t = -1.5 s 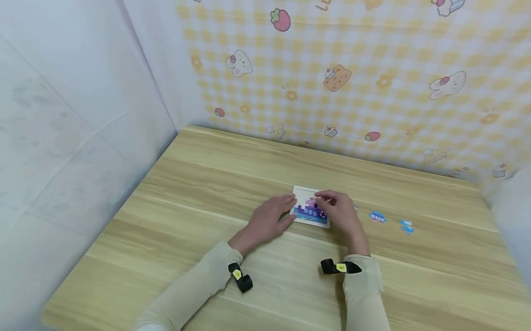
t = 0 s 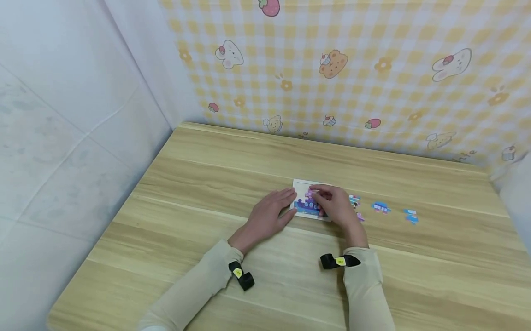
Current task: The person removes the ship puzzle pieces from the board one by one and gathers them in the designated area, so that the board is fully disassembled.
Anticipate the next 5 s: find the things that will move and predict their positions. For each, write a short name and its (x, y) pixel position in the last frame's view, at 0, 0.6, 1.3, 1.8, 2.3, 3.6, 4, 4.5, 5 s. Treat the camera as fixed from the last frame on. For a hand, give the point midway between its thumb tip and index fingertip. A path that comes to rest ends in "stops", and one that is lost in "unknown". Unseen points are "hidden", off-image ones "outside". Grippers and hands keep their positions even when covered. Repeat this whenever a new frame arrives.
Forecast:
pink pig puzzle piece: (311, 196) (310, 196) (314, 193) (335, 195) (379, 217) (383, 226) stops
right hand: (308, 192) (310, 195) (315, 189) (337, 193) (381, 215) (389, 224) (370, 210) (328, 196) (318, 196)

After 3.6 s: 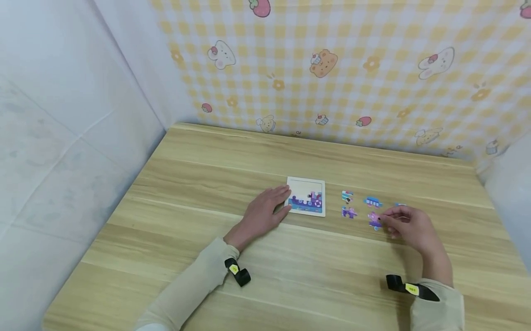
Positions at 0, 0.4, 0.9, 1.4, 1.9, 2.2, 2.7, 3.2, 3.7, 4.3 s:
right hand: (381, 218) (362, 206) (322, 192) (312, 193) (310, 196) (309, 196) (310, 196) (312, 194) (316, 194) (318, 193)

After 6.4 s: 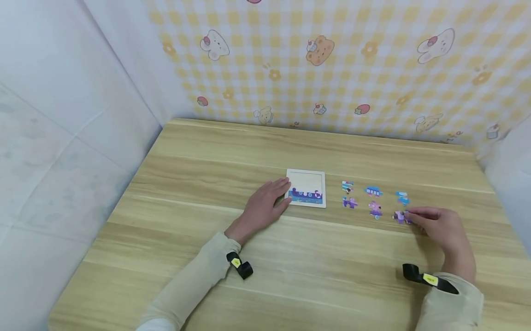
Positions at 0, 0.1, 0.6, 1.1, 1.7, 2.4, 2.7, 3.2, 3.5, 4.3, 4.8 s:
right hand: (405, 215) (405, 214) (407, 213) (408, 213) (413, 209) (339, 179) (302, 182) (292, 193) stops

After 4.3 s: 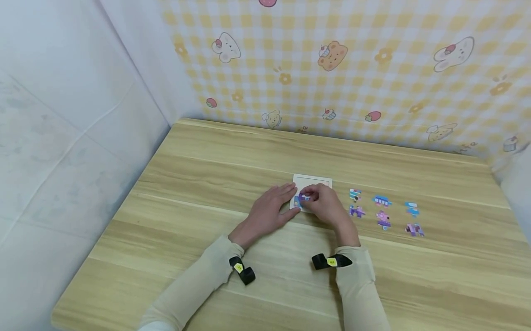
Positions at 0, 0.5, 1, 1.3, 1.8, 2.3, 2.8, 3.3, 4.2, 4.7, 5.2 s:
blue and purple ship bow puzzle piece: (300, 200) (300, 199) (300, 201) (302, 200) (319, 203) (350, 223) (355, 230) stops
right hand: (299, 199) (300, 198) (299, 197) (300, 195) (319, 199) (353, 220) (357, 229) (359, 229) (351, 220) (325, 200) (311, 198)

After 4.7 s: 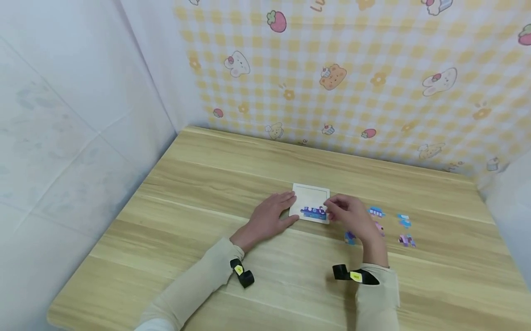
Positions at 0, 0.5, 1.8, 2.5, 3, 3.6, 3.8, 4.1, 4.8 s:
ship hull puzzle piece with portholes: (309, 212) (309, 212) (310, 210) (309, 209) (309, 209) (310, 207) (320, 212) (354, 225) (378, 245)
right hand: (324, 206) (311, 205) (306, 210) (307, 209) (309, 209) (312, 207) (323, 211) (357, 223) (383, 244)

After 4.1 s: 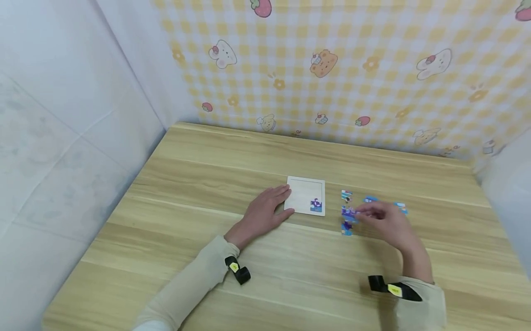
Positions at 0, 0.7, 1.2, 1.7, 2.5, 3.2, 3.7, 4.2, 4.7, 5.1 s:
ship hull puzzle piece with portholes: (350, 217) (375, 236) stops
right hand: (353, 215) (380, 235) (379, 236) (379, 235) (379, 236) (375, 225) (338, 203) (313, 201) stops

